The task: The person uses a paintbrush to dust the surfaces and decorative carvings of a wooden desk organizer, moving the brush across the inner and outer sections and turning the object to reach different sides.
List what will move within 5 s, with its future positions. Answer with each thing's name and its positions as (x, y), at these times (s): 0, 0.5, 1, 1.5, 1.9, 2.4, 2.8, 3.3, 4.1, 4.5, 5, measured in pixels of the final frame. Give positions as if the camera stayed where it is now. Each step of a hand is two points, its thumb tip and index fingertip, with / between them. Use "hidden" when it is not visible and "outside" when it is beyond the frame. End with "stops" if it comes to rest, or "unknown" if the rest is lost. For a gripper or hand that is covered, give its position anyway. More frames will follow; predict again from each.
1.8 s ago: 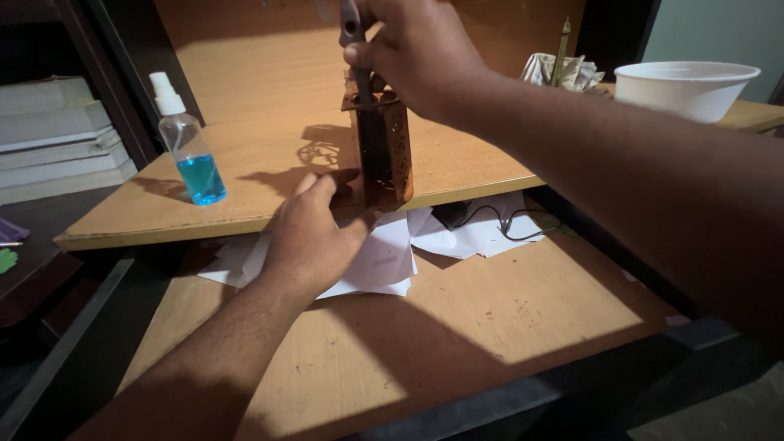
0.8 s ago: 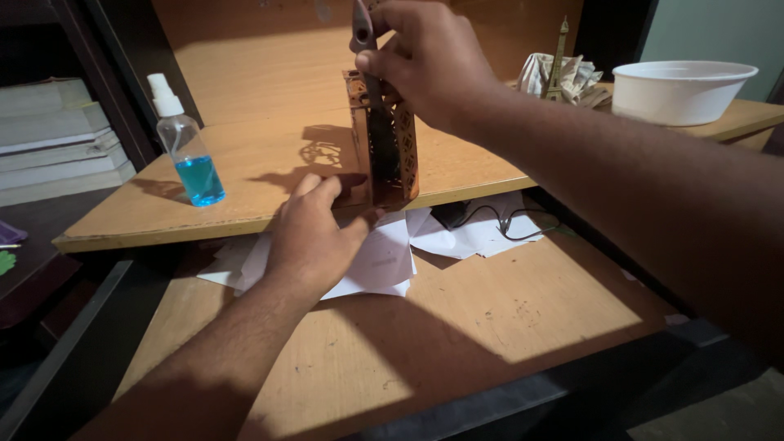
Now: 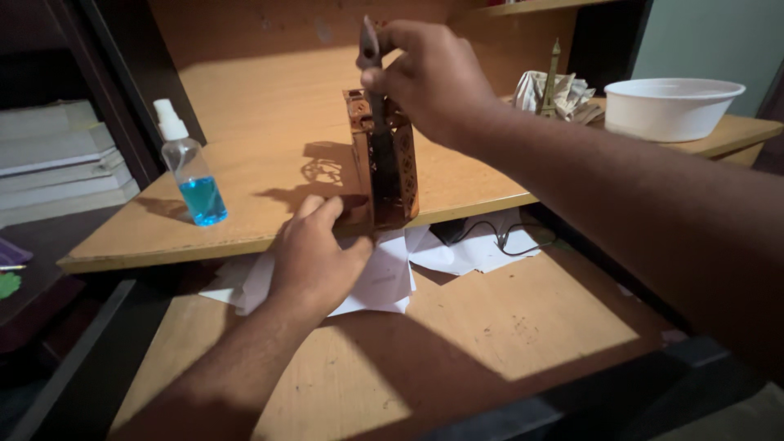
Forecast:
wooden desk organizer with tree carving: (381, 159) (381, 159) (379, 162) (356, 156) (358, 155) (379, 155) (387, 165) (387, 165) (426, 167) (422, 167) (423, 160)
worn flat paintbrush: (377, 109) (390, 89) (505, 16) (598, 154) (602, 203) (585, 218) (586, 219) (574, 213) (445, 198) (438, 207) (404, 217)
left hand: (365, 242)/(345, 208) (337, 146)/(350, 101) (364, 136)/(377, 122) (391, 131)/(384, 124) (431, 127)/(413, 117) (478, 122)/(438, 104) (450, 63)/(387, 46) (260, 86)/(225, 110) (290, 164)/(305, 169) (299, 176)/(300, 170) (315, 190)/(288, 151)
right hand: (367, 76)/(370, 59) (395, 50)/(396, 35) outside (655, 170)/(648, 161) (679, 209)/(653, 214) (661, 224)/(619, 244) (660, 226)/(615, 246) (648, 244)/(627, 238) (465, 216)/(465, 202) (452, 229)/(450, 200) (428, 249)/(410, 209)

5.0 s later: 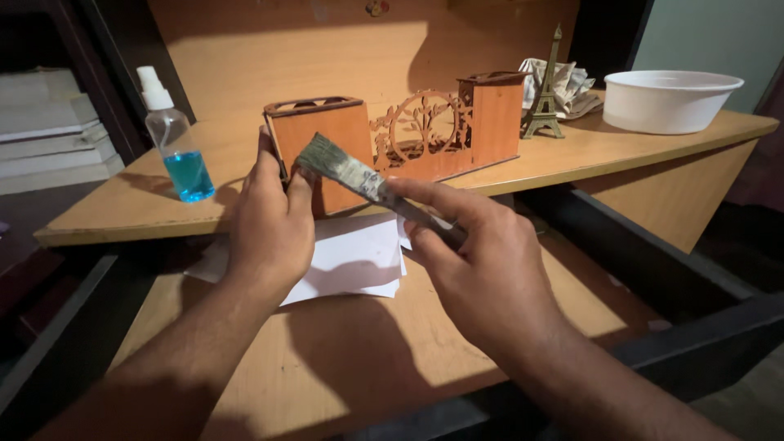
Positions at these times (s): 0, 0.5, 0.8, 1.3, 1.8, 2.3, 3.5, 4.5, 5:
wooden desk organizer with tree carving: (414, 143) (412, 149) (411, 146) (411, 147) (412, 150) (413, 147) (412, 148) (393, 148) (396, 148)
worn flat paintbrush: (392, 200) (424, 178) (398, 189) (412, 188) (417, 207) (403, 218) (429, 210) (416, 228) (374, 254)
left hand: (302, 171)/(274, 131) (307, 176)/(271, 137) (308, 177)/(272, 136) (307, 175)/(291, 154) (297, 172)/(279, 141) (235, 147)/(239, 171) (291, 163)/(286, 162) (268, 162)/(266, 179) (270, 162)/(270, 167)
right hand: (415, 233)/(399, 192) (431, 210)/(431, 159) (412, 229)/(403, 180) (429, 224)/(418, 178) (442, 235)/(429, 194) (427, 243)/(413, 210) (445, 234)/(435, 197) (436, 251)/(421, 217) (402, 274)/(381, 247)

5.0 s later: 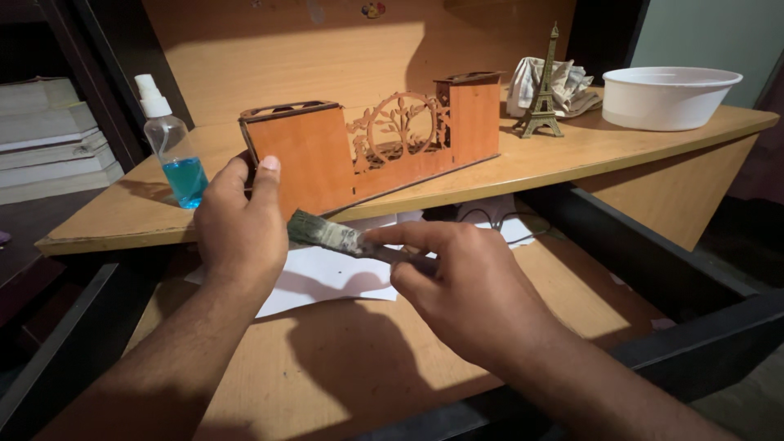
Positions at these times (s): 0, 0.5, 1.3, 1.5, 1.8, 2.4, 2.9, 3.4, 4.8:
worn flat paintbrush: (374, 251) (416, 233) (435, 222) (462, 204) (505, 187) (520, 202) (471, 218) (507, 202) (417, 231)
left hand: (269, 161)/(270, 166) (275, 162)/(275, 167) (278, 163)/(278, 171) (271, 164)/(273, 177) (256, 157)/(256, 169) (253, 143)/(262, 167) stops
right hand: (402, 271)/(381, 244) (431, 247)/(422, 225) (450, 236)/(445, 214) (480, 234)/(477, 208) (511, 208)/(520, 177) (524, 220)/(525, 199) (491, 240)/(485, 211) (514, 225)/(516, 200) (440, 256)/(417, 218)

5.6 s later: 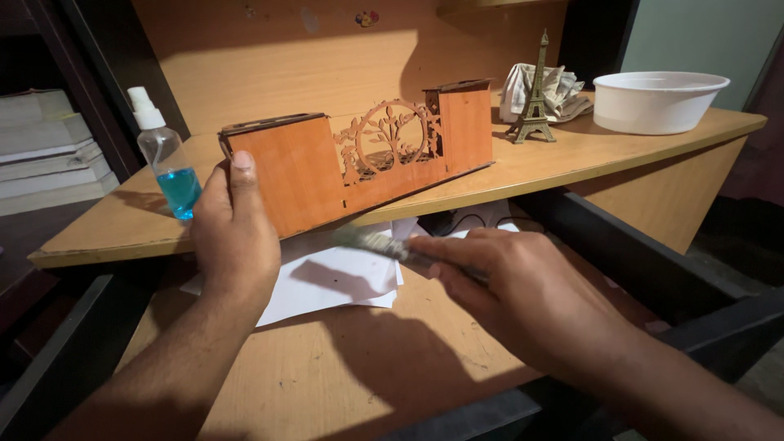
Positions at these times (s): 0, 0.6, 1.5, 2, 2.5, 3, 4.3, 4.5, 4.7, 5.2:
worn flat paintbrush: (414, 256) (432, 226) (496, 216) (452, 222) (506, 195) (444, 196) (445, 148) (435, 160) (442, 215) (446, 146)
left hand: (241, 152)/(262, 175) (204, 151)/(237, 191) (211, 148)/(238, 175) (213, 150)/(239, 178) (213, 152)/(237, 179) (220, 151)/(244, 178) stops
right hand: (440, 269)/(414, 234) (456, 256)/(435, 220) (514, 252)/(512, 213) (478, 254)/(473, 226) (529, 229)/(526, 199) (466, 229)/(460, 200) (460, 165)/(450, 129) (466, 201)/(454, 174) (457, 243)/(453, 204) (469, 175)/(461, 140)

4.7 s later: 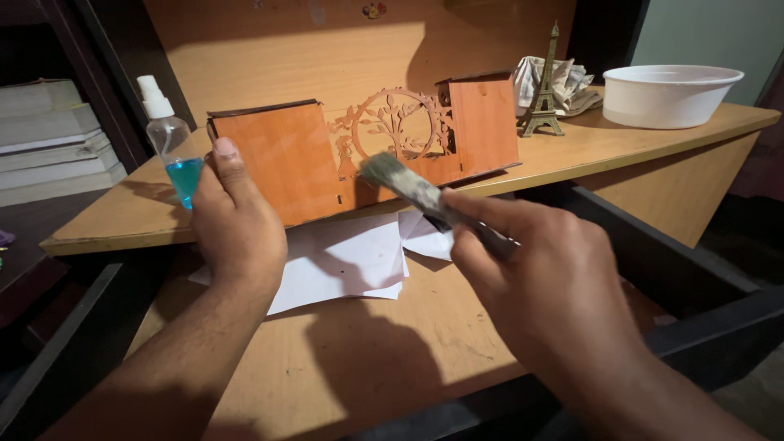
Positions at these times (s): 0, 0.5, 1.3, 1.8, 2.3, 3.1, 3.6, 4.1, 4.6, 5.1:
wooden desk organizer with tree carving: (387, 146) (387, 148) (383, 147) (385, 145) (380, 145) (384, 147) (369, 148) stops
worn flat paintbrush: (446, 208) (450, 138) (512, 199) (517, 130) (515, 202) (528, 144) (570, 150) (554, 138) (514, 136) (537, 128)
left hand: (224, 142)/(245, 167) (223, 145)/(245, 171) (219, 142)/(242, 167) (222, 143)/(246, 171) (220, 142)/(244, 167) (219, 144)/(245, 172) (193, 143)/(230, 181) stops
right hand: (461, 236)/(456, 197) (473, 168)/(465, 133) (532, 221)/(528, 200) (544, 154)/(534, 129) (534, 212)/(534, 199) (549, 162)/(543, 138) (584, 165)/(583, 147) (571, 158)/(564, 138) (530, 157)/(524, 129) (553, 148)/(543, 128)

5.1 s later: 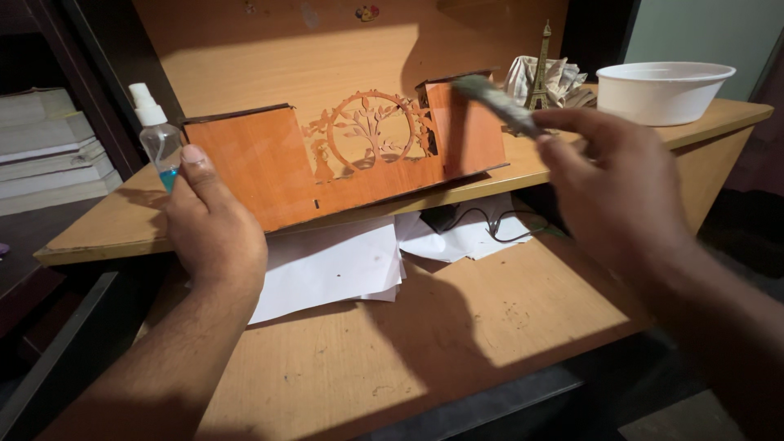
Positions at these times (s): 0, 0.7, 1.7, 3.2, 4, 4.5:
worn flat paintbrush: (532, 127) (533, 136) (540, 165) (577, 186) (519, 145) (542, 147)
right hand: (548, 147)/(539, 127) (549, 155)/(539, 134) (561, 187)/(552, 169) (588, 205)/(588, 183) (540, 169)/(527, 147) (558, 165)/(553, 146)

